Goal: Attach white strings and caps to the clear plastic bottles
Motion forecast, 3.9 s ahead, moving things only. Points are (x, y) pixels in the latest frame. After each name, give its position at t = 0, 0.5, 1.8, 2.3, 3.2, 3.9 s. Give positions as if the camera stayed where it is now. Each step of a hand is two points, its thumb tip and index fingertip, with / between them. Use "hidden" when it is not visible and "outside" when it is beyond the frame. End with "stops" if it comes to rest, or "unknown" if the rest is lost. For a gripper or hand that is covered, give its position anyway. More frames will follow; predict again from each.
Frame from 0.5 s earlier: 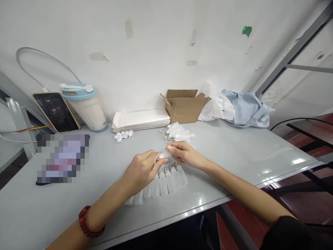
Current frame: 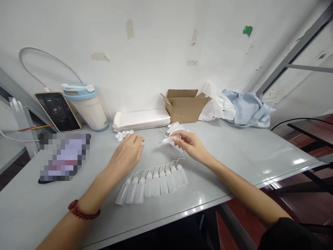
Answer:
clear plastic bottle with string: (171, 141) (177, 147) (177, 147) (177, 147) (177, 147) hidden
clear plastic bottle with string: (183, 175) (183, 175) (183, 175) (183, 175) (183, 170) (168, 152)
small white cap: hidden hidden (125, 137) (128, 143) (135, 145) (155, 149)
left hand: (142, 145)/(144, 143) (123, 143)/(126, 142) (124, 145)/(128, 144) (125, 147)/(129, 146) (134, 146)/(136, 145) (156, 150)/(155, 144)
right hand: (173, 138)/(170, 139) (182, 131)/(180, 128) (181, 134)/(178, 131) (181, 134)/(180, 133) (183, 178)/(197, 177) (169, 160)/(171, 162)

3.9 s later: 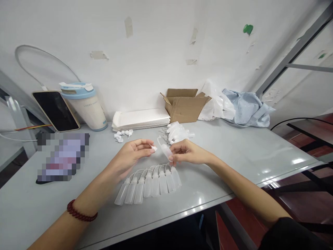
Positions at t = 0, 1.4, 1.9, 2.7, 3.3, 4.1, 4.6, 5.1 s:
left hand: (156, 150)/(155, 143) (159, 148)/(156, 146) (160, 148)/(160, 148) (160, 149)/(157, 148) (160, 147)/(160, 156) (161, 153)/(161, 151) (161, 149)/(157, 161) (161, 155)/(161, 155)
right hand: (169, 160)/(171, 162) (168, 145)/(169, 156) (168, 142)/(166, 156) (166, 148)/(167, 158) (167, 144)/(166, 159) (167, 143)/(169, 161) (163, 154)/(166, 158) (167, 150)/(170, 158)

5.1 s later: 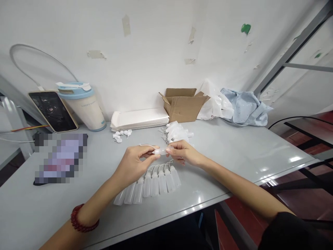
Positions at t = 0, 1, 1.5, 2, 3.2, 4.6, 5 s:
clear plastic bottle with string: (163, 151) (163, 152) (164, 152) (162, 148) (179, 132) hidden hidden
clear plastic bottle with string: (175, 177) (175, 177) (175, 177) (175, 177) (175, 177) (174, 170) (169, 153)
left hand: (160, 155)/(160, 155) (161, 152)/(160, 159) (160, 155)/(158, 164) (155, 150)/(155, 149) (127, 142)/(135, 136) (141, 143)/(144, 141) (147, 143)/(148, 142)
right hand: (166, 150)/(169, 158) (166, 147)/(173, 157) (166, 146)/(178, 155) (167, 142)/(172, 155) (179, 129)/(176, 126) (176, 180)/(191, 178) (173, 162)/(183, 164)

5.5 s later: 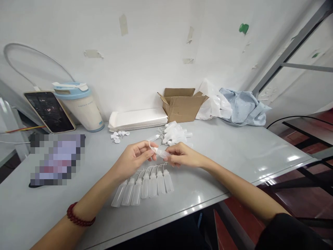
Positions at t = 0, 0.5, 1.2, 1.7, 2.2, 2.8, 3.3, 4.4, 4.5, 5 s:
left hand: (157, 149)/(158, 148) (156, 149)/(159, 148) (158, 152)/(160, 149) (159, 152)/(157, 157) (157, 154)/(159, 151) (158, 152)/(157, 160) (158, 150)/(155, 162) (156, 153)/(156, 159) (157, 152)/(153, 164) (159, 155)/(155, 164)
right hand: (165, 160)/(172, 164) (163, 152)/(166, 161) (165, 147)/(161, 161) (162, 152)/(161, 156) (162, 148)/(166, 155) (163, 147)/(169, 156) (164, 146)/(169, 156) (165, 147)/(166, 153) (164, 149)/(164, 153) (165, 151)/(164, 154)

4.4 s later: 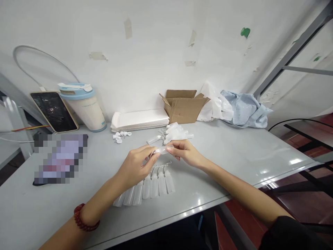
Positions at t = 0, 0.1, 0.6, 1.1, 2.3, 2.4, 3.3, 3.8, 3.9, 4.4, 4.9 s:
clear plastic bottle with string: (170, 183) (170, 183) (170, 183) (170, 183) (170, 183) (170, 184) (172, 168) (169, 166) (169, 165) (164, 155) (165, 156)
small white cap: hidden hidden hidden hidden hidden hidden (145, 153) (157, 157) (158, 158) (158, 154) (159, 157)
left hand: (158, 154)/(157, 160) (158, 153)/(155, 164) (161, 156)/(156, 165) (157, 157)/(157, 160) (118, 146)/(123, 145) (120, 146)/(124, 144) (150, 154)/(146, 154) (162, 159)/(162, 161) (162, 160)/(164, 162) (162, 156)/(163, 160) (160, 159)/(163, 161)
right hand: (166, 148)/(167, 154) (166, 149)/(165, 153) (166, 152)/(165, 154) (165, 150)/(175, 156) (165, 172)/(183, 170) (166, 180)/(186, 174) (169, 168)/(181, 169) (168, 167)/(174, 169) (168, 167)/(172, 170) (163, 155)/(164, 157) (164, 151)/(165, 153)

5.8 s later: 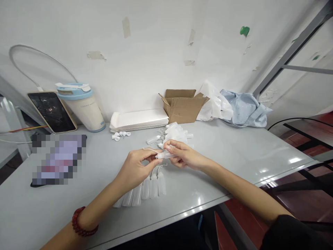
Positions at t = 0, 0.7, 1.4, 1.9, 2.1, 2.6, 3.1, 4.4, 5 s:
clear plastic bottle with string: (165, 155) (167, 156) (163, 152) (165, 152) (166, 152) (164, 153) (148, 142) (143, 145) (143, 145)
clear plastic bottle with string: (162, 185) (162, 185) (162, 185) (162, 185) (162, 185) (162, 185) (162, 185) (167, 172) (169, 160)
small white cap: (159, 156) (161, 157) (156, 152) (159, 156) (159, 156) (157, 155) (142, 146) (138, 148) (138, 148)
small white cap: hidden hidden hidden hidden hidden hidden hidden (118, 139) (133, 141)
left hand: (163, 159)/(164, 158) (164, 159)/(163, 163) (159, 154)/(158, 162) (164, 156)/(161, 167) (163, 153)/(162, 167) (159, 157)/(151, 170) (145, 148)/(139, 157) (120, 141)/(117, 137) (135, 143)/(134, 143)
right hand: (166, 146)/(168, 151) (166, 146)/(169, 151) (165, 148)/(172, 158) (164, 153)/(163, 151) (165, 154)/(161, 151) (164, 153)/(165, 160) (161, 166)/(172, 168) (161, 168)/(177, 170) (161, 159)/(167, 159)

